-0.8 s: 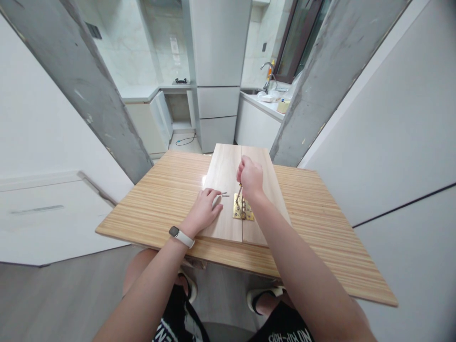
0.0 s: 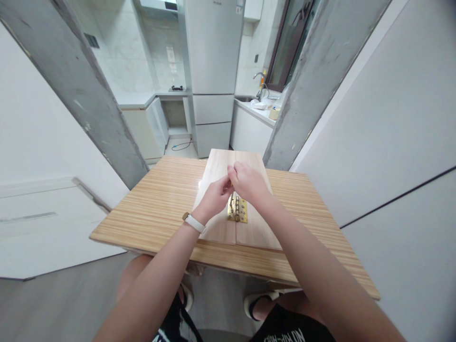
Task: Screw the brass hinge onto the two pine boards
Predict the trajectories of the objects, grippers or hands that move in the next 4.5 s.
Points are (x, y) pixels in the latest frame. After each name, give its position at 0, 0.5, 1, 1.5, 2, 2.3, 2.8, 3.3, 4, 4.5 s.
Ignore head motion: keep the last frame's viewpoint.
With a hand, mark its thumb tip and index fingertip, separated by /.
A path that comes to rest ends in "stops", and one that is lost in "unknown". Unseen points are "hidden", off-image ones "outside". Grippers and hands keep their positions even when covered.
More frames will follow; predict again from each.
left hand: (236, 187)/(241, 179) (234, 190)/(240, 183) (238, 187)/(239, 179) (235, 189)/(240, 182) (233, 188)/(236, 185) (235, 188)/(237, 182) (233, 188)/(235, 187) (236, 190)/(238, 188) stops
right hand: (230, 169)/(232, 175) (231, 174)/(237, 179) (237, 174)/(242, 182) (236, 176)/(236, 183) (230, 173)/(235, 178) (231, 175)/(233, 179) (227, 176)/(228, 176) (230, 152)/(237, 172) (230, 159)/(237, 173) (232, 156)/(238, 173)

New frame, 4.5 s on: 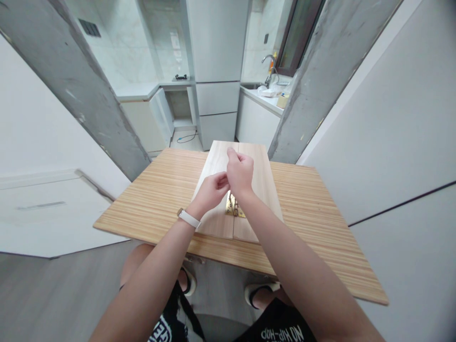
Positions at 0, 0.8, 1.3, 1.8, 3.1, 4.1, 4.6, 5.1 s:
yellow and black screwdriver: (230, 189) (233, 172) (232, 181) (229, 179) (231, 177) (231, 178) (230, 167) (232, 179)
left hand: (232, 186)/(235, 184) (229, 187)/(230, 192) (234, 184)/(235, 181) (232, 184)/(234, 187) (234, 185)/(235, 183) (235, 182)/(235, 175) (225, 183)/(227, 186) (233, 183)/(234, 174)
right hand: (229, 148)/(235, 166) (227, 157)/(228, 166) (219, 152)/(233, 165) (226, 151)/(226, 163) (228, 152)/(230, 161) (219, 148)/(233, 164) (223, 157)/(225, 163) (222, 147)/(232, 162)

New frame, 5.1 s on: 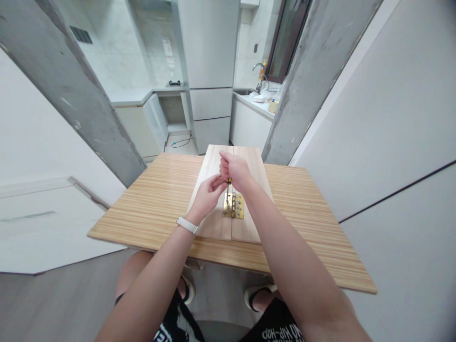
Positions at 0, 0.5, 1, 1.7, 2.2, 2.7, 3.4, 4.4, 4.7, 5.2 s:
yellow and black screwdriver: (229, 181) (227, 190) (227, 186) (227, 180) (227, 171) (226, 185) (228, 172) (226, 173) (229, 172) (229, 182)
left hand: (230, 186)/(230, 176) (230, 185)/(231, 182) (228, 188)/(230, 187) (230, 184)/(233, 181) (223, 186)/(225, 189) (232, 189)/(232, 184) (227, 186)/(229, 190) (228, 186)/(229, 180) (226, 185)/(228, 186) (232, 184)/(233, 181)
right hand: (218, 151)/(229, 165) (225, 153)/(225, 160) (229, 153)/(227, 169) (216, 152)/(227, 166) (221, 159)/(223, 167) (211, 159)/(226, 171) (222, 159)/(224, 164) (215, 161)/(220, 166) (222, 160)/(225, 170) (212, 159)/(230, 167)

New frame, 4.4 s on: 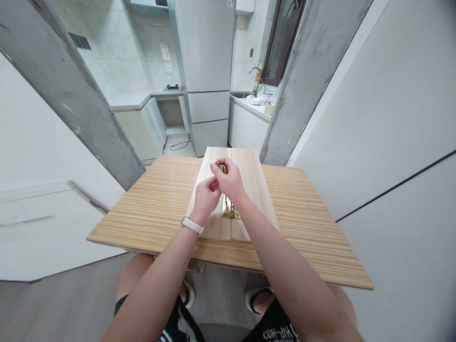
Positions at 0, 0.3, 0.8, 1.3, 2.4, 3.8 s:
yellow and black screwdriver: (224, 174) (227, 173) (227, 183) (224, 173) (225, 180) (227, 179)
right hand: (213, 163)/(218, 168) (220, 162)/(223, 171) (210, 160)/(227, 169) (216, 161)/(219, 168) (220, 156)/(222, 161) (221, 152)/(224, 161)

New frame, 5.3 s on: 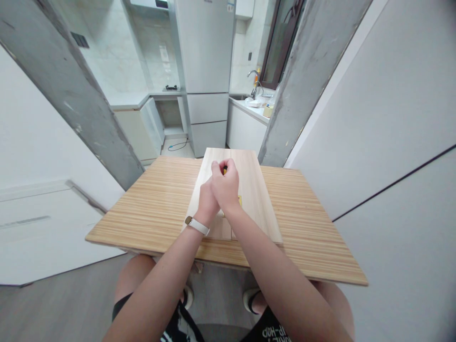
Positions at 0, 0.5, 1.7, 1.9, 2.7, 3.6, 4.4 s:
yellow and black screwdriver: (225, 173) (227, 182) (228, 184) (229, 184) (273, 206) (251, 192) (244, 196)
small metal screw: hidden (226, 201) (227, 199) (227, 199) (215, 195) (214, 195) hidden
left hand: (227, 184)/(226, 176) (229, 184)/(232, 185) (226, 200)/(231, 197) (227, 201)/(232, 198) (214, 194)/(214, 194) (211, 202)/(210, 194) (229, 193)/(230, 188)
right hand: (216, 162)/(219, 170) (211, 156)/(228, 171) (218, 156)/(228, 175) (218, 155)/(229, 174) (280, 179)/(284, 203) (265, 166)/(263, 186) (265, 163)/(254, 181)

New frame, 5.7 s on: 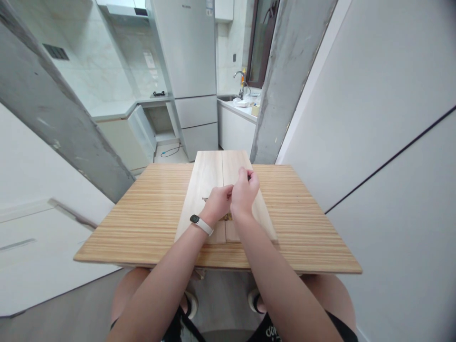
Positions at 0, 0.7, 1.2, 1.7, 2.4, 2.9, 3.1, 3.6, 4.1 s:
yellow and black screwdriver: (247, 179) (235, 191) (239, 179) (235, 189) (242, 175) (237, 189) (236, 189) (239, 181) (236, 190)
left hand: (232, 196)/(236, 199) (239, 193)/(240, 185) (235, 195)/(238, 191) (237, 195)/(239, 189) (236, 196)/(233, 202) (238, 193)/(242, 191) (238, 193)/(241, 194) (231, 198)/(233, 202) (232, 194)/(236, 189)
right hand: (244, 169)/(243, 176) (230, 168)/(244, 180) (236, 167)/(235, 174) (235, 158)/(242, 177) (237, 164)/(238, 171) (234, 158)/(244, 174) (229, 165)/(245, 176) (233, 172)/(237, 174) (242, 159)/(244, 175)

